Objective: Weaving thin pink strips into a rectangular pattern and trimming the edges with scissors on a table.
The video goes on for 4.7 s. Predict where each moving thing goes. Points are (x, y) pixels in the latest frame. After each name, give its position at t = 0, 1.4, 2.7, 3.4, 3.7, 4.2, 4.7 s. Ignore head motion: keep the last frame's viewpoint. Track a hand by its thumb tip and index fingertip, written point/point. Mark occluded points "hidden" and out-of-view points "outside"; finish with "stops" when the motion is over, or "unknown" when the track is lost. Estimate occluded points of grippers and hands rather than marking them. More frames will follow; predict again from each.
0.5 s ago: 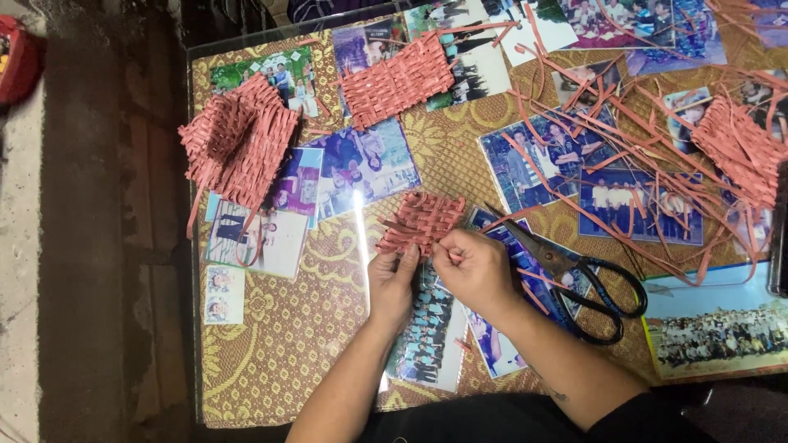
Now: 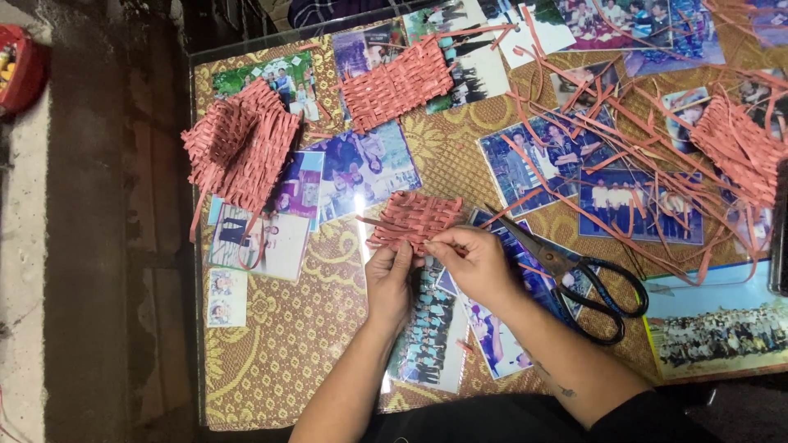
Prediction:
small woven pink strip panel: (416, 221) (415, 223) (406, 222) (439, 254) (440, 251) (465, 262) (476, 267)
left hand: (408, 240)/(416, 249) (405, 239)/(414, 250) (388, 230)/(400, 227) (427, 261)/(435, 245) (437, 269)/(440, 246) (452, 275)/(454, 286) (452, 284)/(457, 287)
right hand: (432, 244)/(430, 248) (433, 253)/(434, 250) (421, 272)/(421, 267) (434, 248)/(431, 233) (433, 245)/(435, 243) (483, 201)/(487, 207) (506, 189)/(509, 199)

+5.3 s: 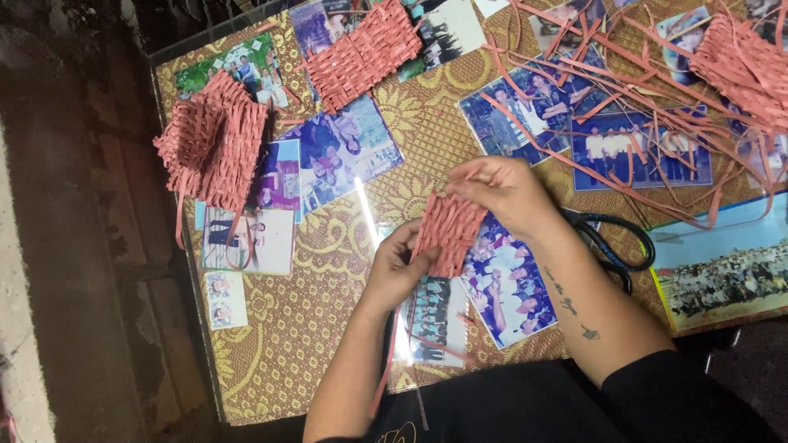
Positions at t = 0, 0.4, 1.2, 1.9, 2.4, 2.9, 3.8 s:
small woven pink strip panel: (449, 233) (439, 238) (439, 262) (415, 209) (415, 197) (446, 202) (431, 195)
left hand: (440, 251)/(440, 221) (430, 240)/(432, 214) (417, 233)/(425, 224) (379, 222)/(374, 211) (395, 223)/(392, 220) (415, 230)/(410, 224) (410, 230)/(405, 230)
right hand: (454, 189)/(447, 175) (463, 224)/(461, 219) (439, 254)/(432, 254) (415, 279)/(414, 284) (428, 232)/(425, 238) (424, 228)/(427, 230) (444, 223)/(442, 230)

